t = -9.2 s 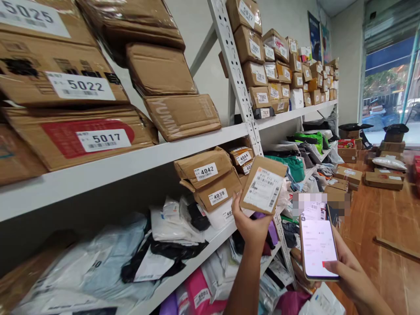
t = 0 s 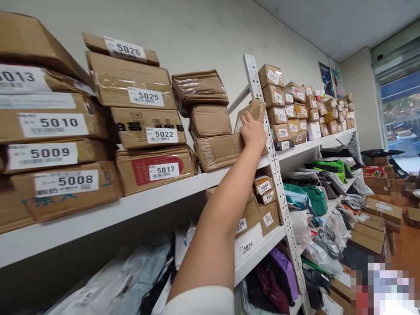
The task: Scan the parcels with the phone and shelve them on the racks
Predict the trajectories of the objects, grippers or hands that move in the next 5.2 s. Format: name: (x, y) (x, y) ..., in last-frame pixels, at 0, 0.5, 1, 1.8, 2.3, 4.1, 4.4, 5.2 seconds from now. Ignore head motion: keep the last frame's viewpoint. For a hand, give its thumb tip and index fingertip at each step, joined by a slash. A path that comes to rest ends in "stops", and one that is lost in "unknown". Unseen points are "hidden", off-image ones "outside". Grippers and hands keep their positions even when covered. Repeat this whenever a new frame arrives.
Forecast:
white plastic mailer bag: hidden (105, 307) (105, 307) (105, 307) (105, 307) (105, 307) (105, 307) (101, 296)
left hand: (262, 131)/(257, 107) (307, 269)/(309, 234) outside outside outside outside outside (103, 314)/outside

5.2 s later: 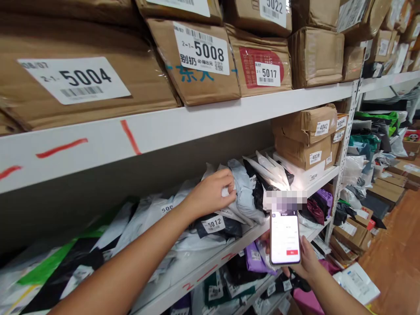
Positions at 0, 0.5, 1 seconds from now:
smartphone: (285, 234) (279, 207) (287, 198)
left hand: (231, 189)/(227, 193) (248, 180)/(245, 186) (242, 195)/(238, 193)
right hand: (300, 233)/(270, 233) (285, 213)/(273, 205) (293, 198)/(274, 193)

